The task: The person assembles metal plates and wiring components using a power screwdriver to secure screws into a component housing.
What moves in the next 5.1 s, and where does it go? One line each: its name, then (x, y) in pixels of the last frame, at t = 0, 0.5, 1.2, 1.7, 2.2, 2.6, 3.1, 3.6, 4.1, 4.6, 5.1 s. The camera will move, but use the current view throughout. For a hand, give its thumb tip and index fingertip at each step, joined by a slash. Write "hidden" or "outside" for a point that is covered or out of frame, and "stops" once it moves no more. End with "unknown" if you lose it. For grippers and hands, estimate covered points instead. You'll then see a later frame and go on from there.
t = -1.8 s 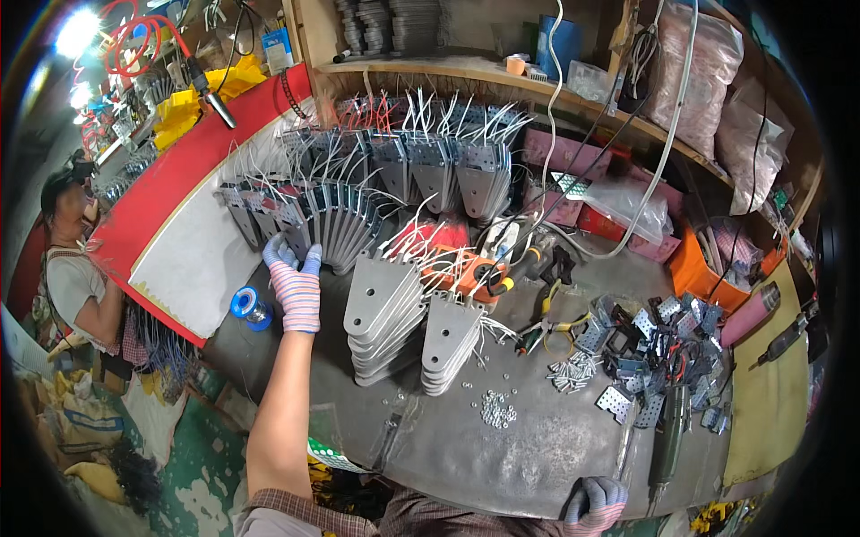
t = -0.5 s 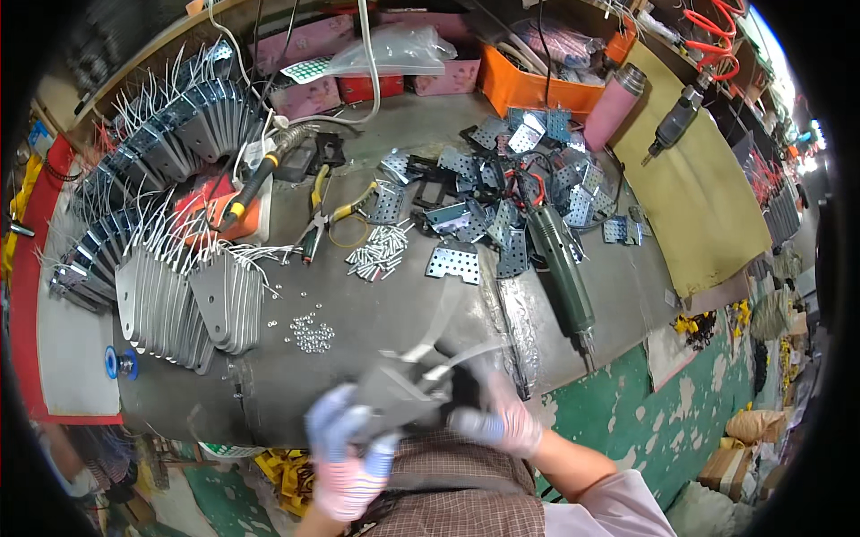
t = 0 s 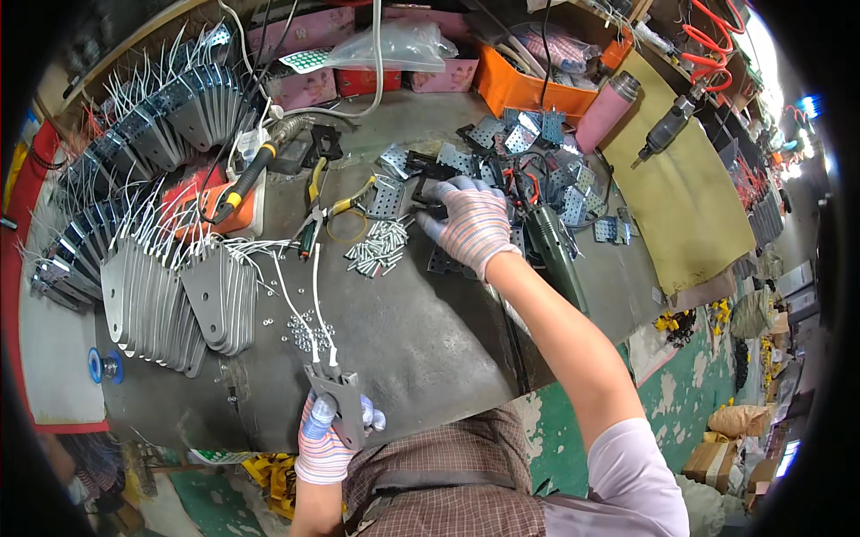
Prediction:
gray tapered plate with two white wires: (341, 403) (358, 398) (405, 415) (341, 395) (356, 398) (353, 401) (384, 404) (384, 379) (550, 341) (496, 374) (453, 389)
perforated metal bracket: hidden (440, 376) (393, 377) (321, 354) (346, 381) (334, 363) (364, 358) (371, 342) (553, 297) (480, 336) (437, 346)
perforated metal bracket: (446, 263) (446, 263) (446, 263) (446, 263) (446, 263) (446, 263) (446, 263) (446, 263) (460, 262) (407, 368) (422, 367)
left hand: (327, 405)/(344, 379) (351, 401)/(350, 365) (398, 400)/(405, 376) (307, 372)/(331, 360) (347, 391)/(343, 376) (325, 381)/(340, 364) (365, 381)/(365, 368) (380, 379)/(386, 354) (458, 265)/(451, 233) (388, 370)/(381, 360) (390, 370)/(381, 365)
right hand: (423, 214)/(435, 188) (442, 359)/(445, 336) (400, 369)/(407, 352) (400, 273)/(394, 259) (391, 372)/(392, 363) (382, 336)/(392, 320) (383, 380)/(376, 363) (405, 409)/(408, 357) (539, 373)/(568, 317) (505, 404)/(508, 339) (466, 418)/(452, 353)

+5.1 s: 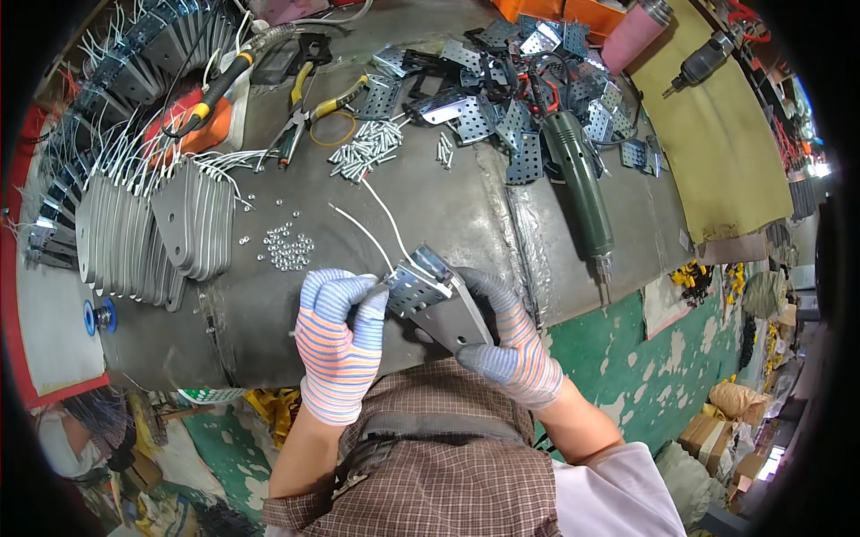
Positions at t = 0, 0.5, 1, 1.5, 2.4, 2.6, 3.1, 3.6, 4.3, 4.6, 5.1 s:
gray tapered plate with two white wires: (450, 318) (442, 324) (432, 330) (429, 336) (434, 340) (434, 339) stops
perforated metal bracket: (433, 263) (424, 279) (418, 298) (422, 302) (427, 301) (429, 299) (449, 301) (449, 301) (437, 302) stops
perforated metal bracket: (414, 289) (412, 287) (408, 303) (412, 305) (419, 303) (421, 301) (431, 300) stops
green power screwdriver: (580, 185) (580, 185) (580, 185) (577, 171) (562, 291) (563, 291) (571, 290) (571, 287) (566, 292) stops
left hand: (378, 291)/(366, 285) (402, 321)/(375, 300) (424, 334)/(403, 320) (422, 335)/(406, 322) (424, 337)/(409, 324) (428, 335)/(413, 321) (327, 287)/(317, 266) (308, 277)/(303, 265) (415, 342)/(406, 323) stops
right hand: (463, 356)/(452, 273) (448, 366)/(445, 297) (439, 373)/(435, 310) (574, 209)/(598, 160) (608, 267)/(574, 236) (606, 270)/(577, 238) (612, 274)/(586, 235) (613, 269)/(586, 233) (614, 273)/(590, 235) (612, 275)/(594, 241) (614, 276)/(593, 241)

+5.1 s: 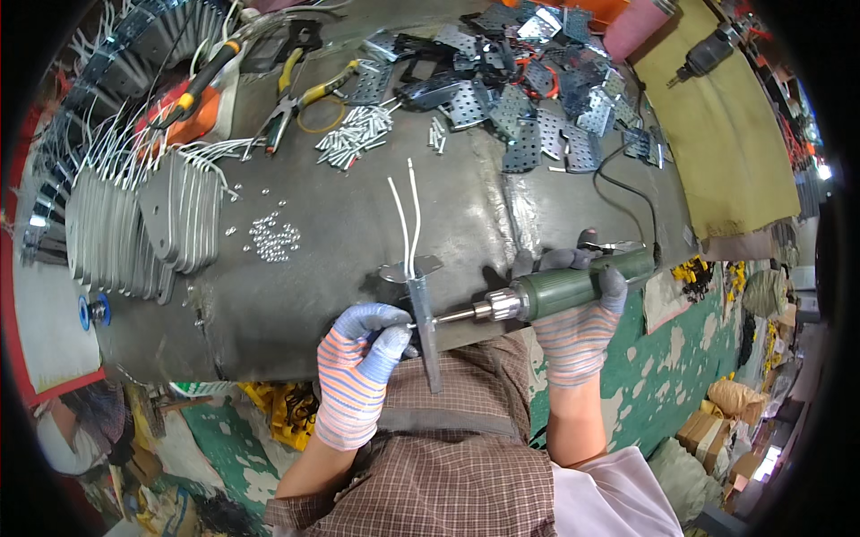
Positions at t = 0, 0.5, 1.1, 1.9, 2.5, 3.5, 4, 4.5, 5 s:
left hand: (401, 335)/(395, 322) (409, 337)/(398, 316) (382, 335)/(383, 315) (389, 326)/(395, 316) (409, 338)/(405, 319) (402, 339)/(395, 320) (401, 337)/(395, 319) (415, 330)/(410, 311) (310, 291)/(299, 282)

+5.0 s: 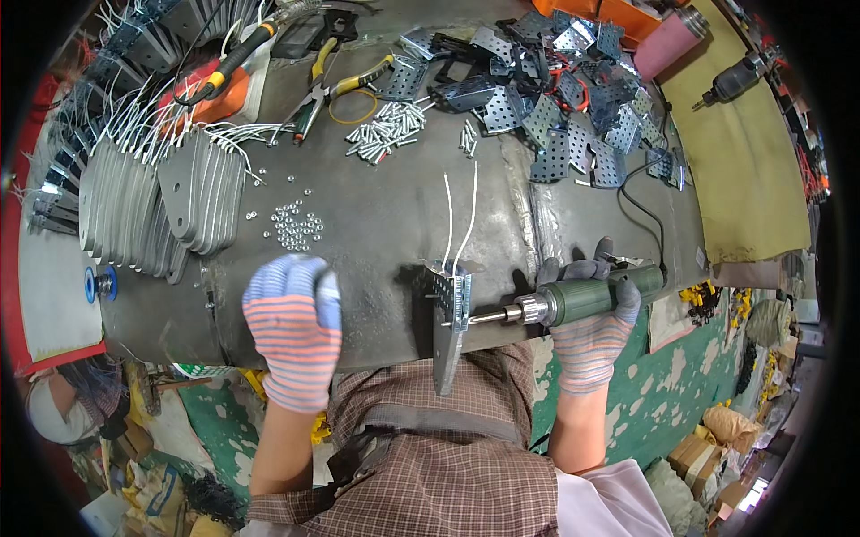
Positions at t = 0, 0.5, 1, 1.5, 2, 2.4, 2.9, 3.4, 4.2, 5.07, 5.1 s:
gray tapered plate with two white wires: (449, 338) (446, 339) (446, 338) (443, 338) (440, 340) (445, 327) (432, 335) (448, 361) (446, 288) stops
perforated metal bracket: (461, 298) (457, 296) (452, 296) (447, 296) (442, 299) (444, 299) (426, 298) (457, 366) (460, 339) stops
perforated metal bracket: (442, 294) (441, 293) (441, 296) (437, 297) (431, 300) (433, 300) (408, 304) (435, 370) (445, 341) stops
green power screwdriver: (587, 297) (587, 296) (584, 299) (582, 305) (579, 307) (599, 304) (574, 295) (614, 308) (594, 300) stops
left hand: (332, 281)/(322, 270) (323, 257)/(316, 249) (416, 330)/(410, 314) (423, 335)/(412, 318) (426, 335)/(412, 322) (444, 358)/(414, 322) (433, 362)/(398, 317) (427, 385)/(424, 362) (317, 257)/(316, 240) (426, 335)/(419, 319) (426, 334)/(419, 319)
right hand: (629, 283)/(607, 241) (630, 283)/(609, 240) (630, 287)/(611, 242) (630, 297)/(617, 254) (632, 299)/(618, 250) (650, 299)/(634, 243) (617, 285)/(604, 243) (658, 299)/(634, 237) (632, 289)/(611, 243) (637, 294)/(615, 245) (638, 294)/(616, 246)

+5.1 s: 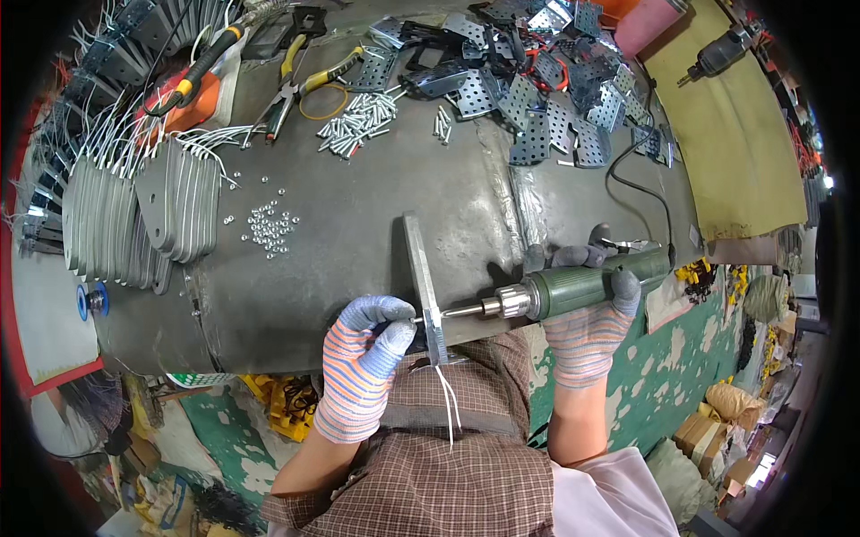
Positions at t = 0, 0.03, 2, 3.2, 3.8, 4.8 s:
gray tapered plate with two white wires: (425, 286) (425, 286) (140, 365) (143, 341) stops
perforated metal bracket: (439, 336) (440, 336) (115, 348) (130, 312) stops
green power screwdriver: (578, 287) (578, 287) (632, 174) (633, 198) stops
gray tapered plate with two white wires: hidden hidden hidden (288, 326) (315, 310) (378, 336)
perforated metal bracket: (434, 81) (434, 81) (434, 81) hidden (427, 56) (364, 281)
left hand: (411, 329)/(402, 314) (411, 329)/(402, 313) (163, 347)/(144, 357) (292, 386)/(280, 297) (289, 306)/(317, 266) (352, 304)/(376, 282)
right hand: (629, 277)/(604, 227) (630, 277)/(604, 227) (627, 209)/(647, 176) (441, 89)/(445, 69) (435, 66)/(432, 51) (383, 269)/(391, 241)

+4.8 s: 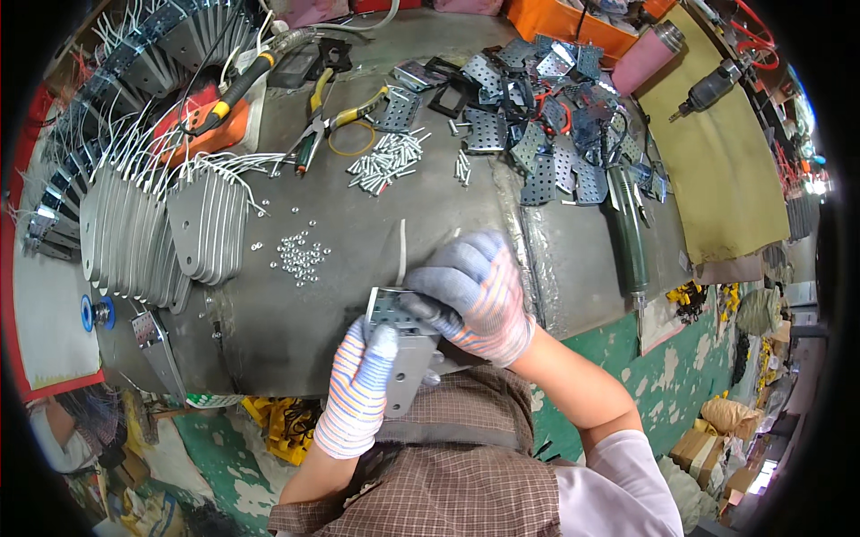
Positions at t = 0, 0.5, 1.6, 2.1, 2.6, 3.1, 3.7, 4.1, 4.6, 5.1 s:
gray tapered plate with two white wires: (407, 360) (352, 335) (379, 347) (384, 338) (370, 336) (398, 337) (412, 319) (554, 279) (594, 306) (493, 323)
perforated metal bracket: (396, 310) (331, 283) (359, 293) (368, 280) (350, 275) (392, 281) (397, 290) (524, 245) (588, 262) (465, 274)
perforated metal bracket: (529, 145) (529, 145) (529, 145) (529, 145) (529, 145) (529, 145) (529, 145) (529, 145) (495, 195) (420, 308)
left hand: (385, 331)/(403, 311) (314, 304)/(345, 289) (349, 314)/(369, 294) (355, 305)/(376, 291) (343, 306)/(359, 289) (387, 313)/(392, 298) (412, 324)/(395, 294) (555, 311)/(532, 264) (470, 204)/(483, 183) (394, 306)/(384, 293)
right hand: (413, 299)/(421, 274) (459, 191)/(468, 174) (385, 305)/(415, 287) (461, 205)/(471, 186) (430, 176)/(420, 160) (406, 330)/(407, 304) (416, 337)/(444, 311) (525, 312)/(552, 256) (582, 325)/(622, 278) (499, 346)/(502, 279)

